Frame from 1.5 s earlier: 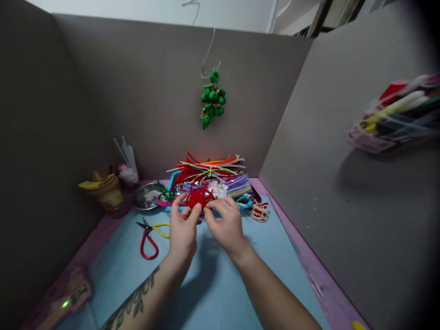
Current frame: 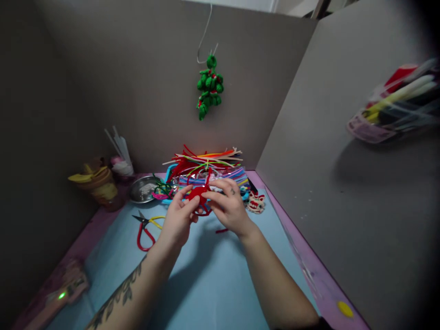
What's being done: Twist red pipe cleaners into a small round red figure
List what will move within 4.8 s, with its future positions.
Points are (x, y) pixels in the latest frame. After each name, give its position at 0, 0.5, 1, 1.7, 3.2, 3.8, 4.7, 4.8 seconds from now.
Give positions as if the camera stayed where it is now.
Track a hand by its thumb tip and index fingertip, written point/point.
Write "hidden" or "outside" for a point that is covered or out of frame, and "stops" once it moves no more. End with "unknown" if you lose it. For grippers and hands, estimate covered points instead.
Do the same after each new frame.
round red pipe cleaner figure: (199, 197) (198, 197) (198, 197) (198, 198) (199, 186) stops
left hand: (204, 196)/(193, 186) (203, 197)/(195, 186) (205, 198)/(196, 187) (204, 200)/(194, 185) (199, 197)/(182, 182) (196, 194)/(182, 178) (197, 193)/(190, 182) (200, 195)/(194, 183)

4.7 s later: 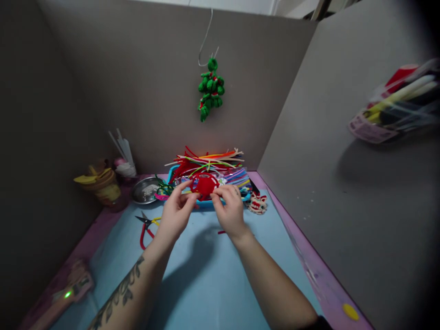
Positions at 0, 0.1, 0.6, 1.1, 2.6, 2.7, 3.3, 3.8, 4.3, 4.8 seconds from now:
round red pipe cleaner figure: (204, 187) (203, 188) (197, 190) (199, 190) (190, 187) (189, 188) (198, 191) (201, 192) (201, 192) (193, 189)
left hand: (199, 194)/(192, 183) (202, 197)/(195, 185) (203, 198)/(195, 198) (204, 199)/(198, 198) (198, 194)/(189, 189) (196, 194)/(187, 189) (205, 197)/(197, 195) (208, 200)/(202, 197) (205, 198)/(203, 195) (196, 192)/(191, 191)
right hand: (213, 194)/(211, 196) (211, 195)/(209, 197) (207, 198)/(205, 200) (209, 197)/(207, 201) (229, 194)/(223, 190) (236, 190)/(230, 185) (222, 188)/(222, 186) (211, 199)/(212, 197) (219, 198)/(214, 192) (216, 200)/(214, 188)

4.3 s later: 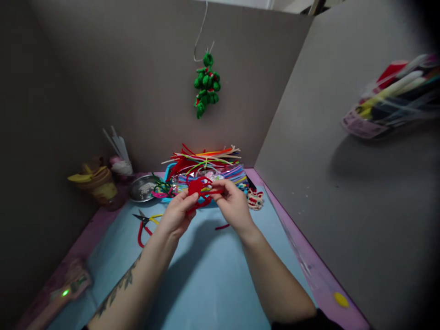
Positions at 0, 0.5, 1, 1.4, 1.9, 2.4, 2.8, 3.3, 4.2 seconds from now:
round red pipe cleaner figure: (198, 189) (190, 186) (188, 187) (188, 185) (198, 189) (197, 188) (200, 190) (196, 187) (190, 184)
left hand: (202, 194)/(199, 191) (193, 189)/(188, 188) (192, 190)/(186, 192) (193, 189)/(188, 187) (204, 196)/(199, 190) (204, 196)/(198, 191) (207, 199)/(200, 193) (203, 196)/(197, 190) (197, 192)/(189, 189)
right hand: (215, 195)/(210, 188) (213, 196)/(210, 184) (199, 207)/(188, 209) (210, 199)/(204, 199) (214, 193)/(208, 193) (211, 197)/(206, 192) (212, 194)/(206, 197) (209, 195)/(202, 194) (190, 213)/(190, 218)

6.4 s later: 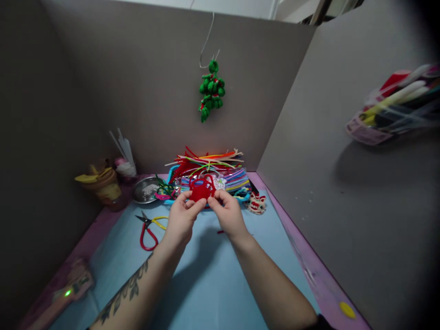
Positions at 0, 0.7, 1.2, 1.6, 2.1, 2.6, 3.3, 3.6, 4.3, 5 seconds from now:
left hand: (208, 199)/(196, 195) (209, 199)/(198, 196) (209, 199)/(198, 195) (210, 200)/(198, 197) (211, 200)/(199, 196) (206, 197)/(196, 189) (190, 190)/(185, 186) (201, 198)/(193, 185) (193, 192)/(184, 182) (201, 200)/(192, 191)
right hand: (209, 197)/(215, 206) (210, 195)/(210, 200) (211, 196)/(210, 201) (210, 196)/(211, 200) (211, 195)/(211, 198) (211, 195)/(213, 195) (214, 194)/(218, 198) unknown

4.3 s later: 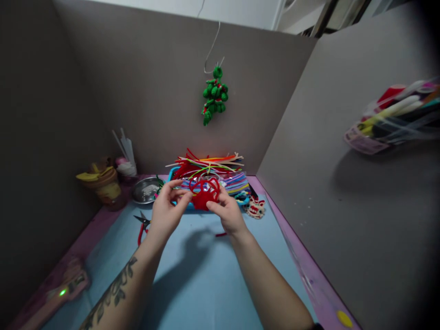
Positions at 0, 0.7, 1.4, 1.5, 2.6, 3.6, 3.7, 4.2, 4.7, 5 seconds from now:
round red pipe cleaner figure: (205, 194) (203, 201) (204, 206) (204, 204) (204, 203) (208, 195) (206, 197) (206, 203) stops
left hand: (194, 194)/(185, 183) (202, 201)/(193, 192) (204, 205)/(194, 199) (203, 204)/(192, 198) (203, 205)/(197, 189) (199, 197)/(191, 185) (202, 199)/(191, 184) (207, 206)/(198, 187) stops
right hand: (205, 202)/(203, 198) (205, 206)/(201, 206) (208, 209)/(201, 207) (208, 207)/(202, 206) (206, 204)/(210, 210) (211, 195)/(213, 202) (210, 196)/(211, 201) (207, 202)/(209, 205) stops

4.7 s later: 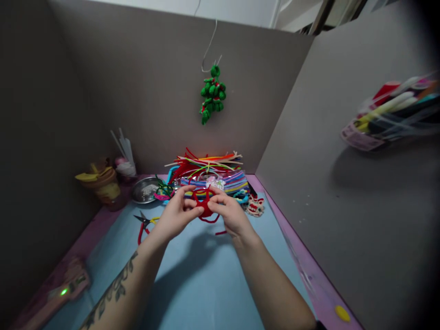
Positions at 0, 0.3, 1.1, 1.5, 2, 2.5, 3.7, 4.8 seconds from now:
round red pipe cleaner figure: (205, 204) (205, 203) (204, 198) (196, 188) (206, 189) (207, 199) (198, 196) (194, 194)
left hand: (205, 208)/(197, 190) (206, 206)/(196, 187) (202, 196)/(192, 184) (193, 192)/(186, 180) (203, 197)/(198, 189) (198, 195)/(191, 184) (204, 198)/(193, 188) (203, 202)/(187, 175)
right hand: (205, 203)/(209, 206) (205, 201)/(208, 205) (211, 194)/(210, 196) (204, 198)/(204, 196) (211, 194)/(210, 199) (210, 201)/(215, 206) (210, 199)/(207, 203) (207, 200)/(207, 195)

